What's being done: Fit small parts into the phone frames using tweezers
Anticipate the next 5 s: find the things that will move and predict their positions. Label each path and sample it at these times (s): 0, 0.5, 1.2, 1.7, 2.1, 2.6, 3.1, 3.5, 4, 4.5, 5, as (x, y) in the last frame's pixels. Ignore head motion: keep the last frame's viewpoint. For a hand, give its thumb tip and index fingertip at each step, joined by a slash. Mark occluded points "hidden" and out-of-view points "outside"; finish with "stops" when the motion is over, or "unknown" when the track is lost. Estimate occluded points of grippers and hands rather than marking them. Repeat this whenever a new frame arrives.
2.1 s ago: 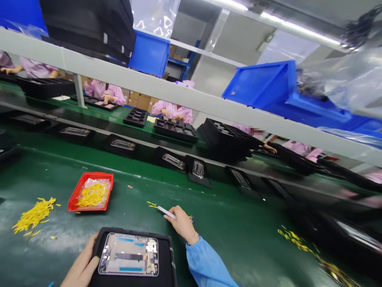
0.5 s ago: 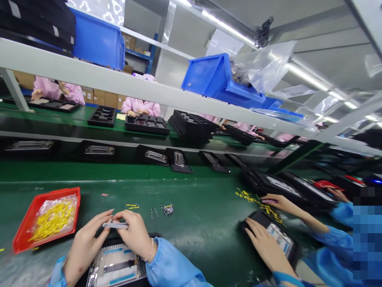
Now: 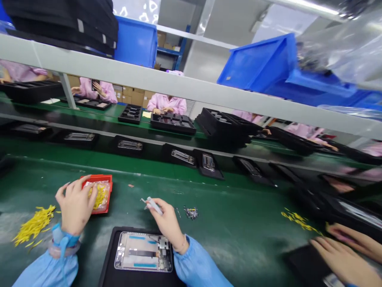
metal tweezers: (154, 206) (142, 212) (130, 217) (101, 181) (118, 216) (155, 242) (164, 229) (179, 228) (171, 234) (172, 242) (174, 244)
black tray with phone frame: (143, 252) (143, 252) (143, 252) (143, 252) (143, 252) (143, 252) (141, 276) (144, 278) stops
left hand: (96, 187)/(97, 190) (127, 207)/(131, 205) (126, 206)/(130, 209) (77, 210)/(80, 211) (103, 213)/(103, 212) (139, 237)/(140, 242) outside (144, 253)/(149, 260) (143, 253)/(147, 260) (142, 256)/(146, 262) (146, 254)/(149, 261)
right hand: (147, 206)/(144, 206) (140, 213)/(139, 206) (134, 207)/(129, 209) (104, 184)/(101, 185) (111, 219)/(106, 216) (154, 245)/(148, 243) (162, 229)/(164, 243) (178, 219)/(170, 234) (160, 246)/(163, 240) (160, 248)/(161, 250) (161, 249)/(162, 251)

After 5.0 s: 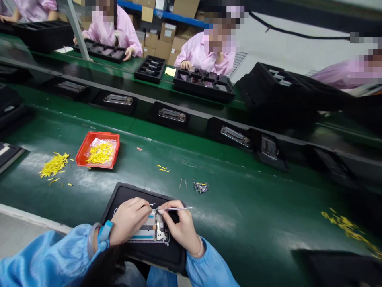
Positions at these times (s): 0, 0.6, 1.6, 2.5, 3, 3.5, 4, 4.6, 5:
right hand: (162, 209)/(163, 211) (161, 210)/(164, 211) (163, 208)/(165, 209) (163, 211)/(164, 212) (162, 211)/(161, 214) (162, 211)/(161, 216) (159, 208)/(165, 206) (158, 209)/(161, 208) (153, 209)/(154, 209)

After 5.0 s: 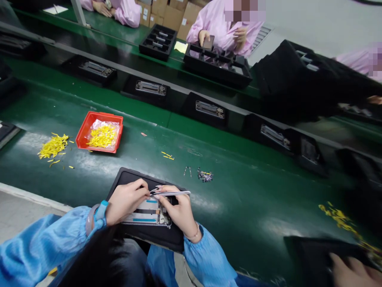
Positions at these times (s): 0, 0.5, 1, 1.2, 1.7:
metal tweezers: (173, 194) (173, 194) (174, 194) (172, 195) (193, 194)
left hand: (145, 191)/(147, 197) (137, 200)/(147, 198) (140, 203)/(148, 198) (141, 201)/(148, 198) (138, 198)/(148, 198)
right hand: (157, 194)/(157, 194) (157, 194)/(157, 196) (158, 195)/(159, 196) (157, 196)/(157, 196) (176, 191)/(180, 190)

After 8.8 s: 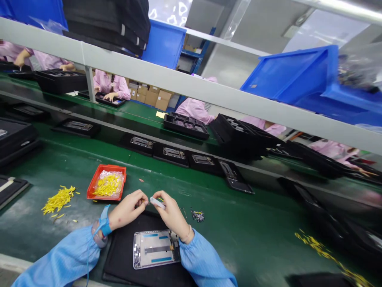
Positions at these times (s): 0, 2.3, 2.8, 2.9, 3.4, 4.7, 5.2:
metal tweezers: (158, 203) (112, 183) (134, 180) (136, 183) (150, 196) (215, 184) (189, 216)
left hand: (146, 201)/(146, 206) (105, 186)/(108, 188) (104, 183)/(107, 181) (109, 185)/(112, 181) (142, 201)/(139, 201) (153, 254)/(155, 261) (160, 231)/(163, 237)
right hand: (154, 203)/(152, 202) (115, 189)/(110, 184) (129, 184)/(129, 181) (130, 186)/(132, 183) (141, 199)/(144, 195) (213, 183)/(211, 188) (189, 210)/(181, 219)

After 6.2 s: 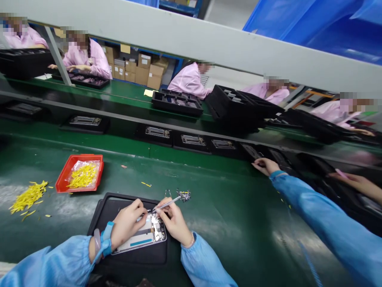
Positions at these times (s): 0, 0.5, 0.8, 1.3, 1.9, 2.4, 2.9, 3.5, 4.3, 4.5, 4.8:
metal tweezers: (167, 204) (165, 207) (165, 208) (169, 203) (165, 205) (162, 206) (160, 214) (163, 214) (162, 217) (163, 216) (172, 213)
left hand: (143, 214)/(147, 218) (142, 218)/(148, 220) (143, 221)/(148, 219) (145, 219)/(147, 220) (139, 215)/(141, 218) (139, 215)/(141, 218) (136, 224)/(141, 226) (135, 230)/(140, 227) (138, 229)/(144, 225) stops
right hand: (157, 209)/(157, 210) (157, 210)/(155, 213) (157, 212)/(155, 213) (158, 209)/(164, 203) (155, 210)/(160, 207) (151, 211)/(156, 208) (151, 218)/(153, 217) (152, 218)/(156, 216) (151, 219)/(152, 219) (152, 219)/(154, 217) (159, 217)/(164, 216)

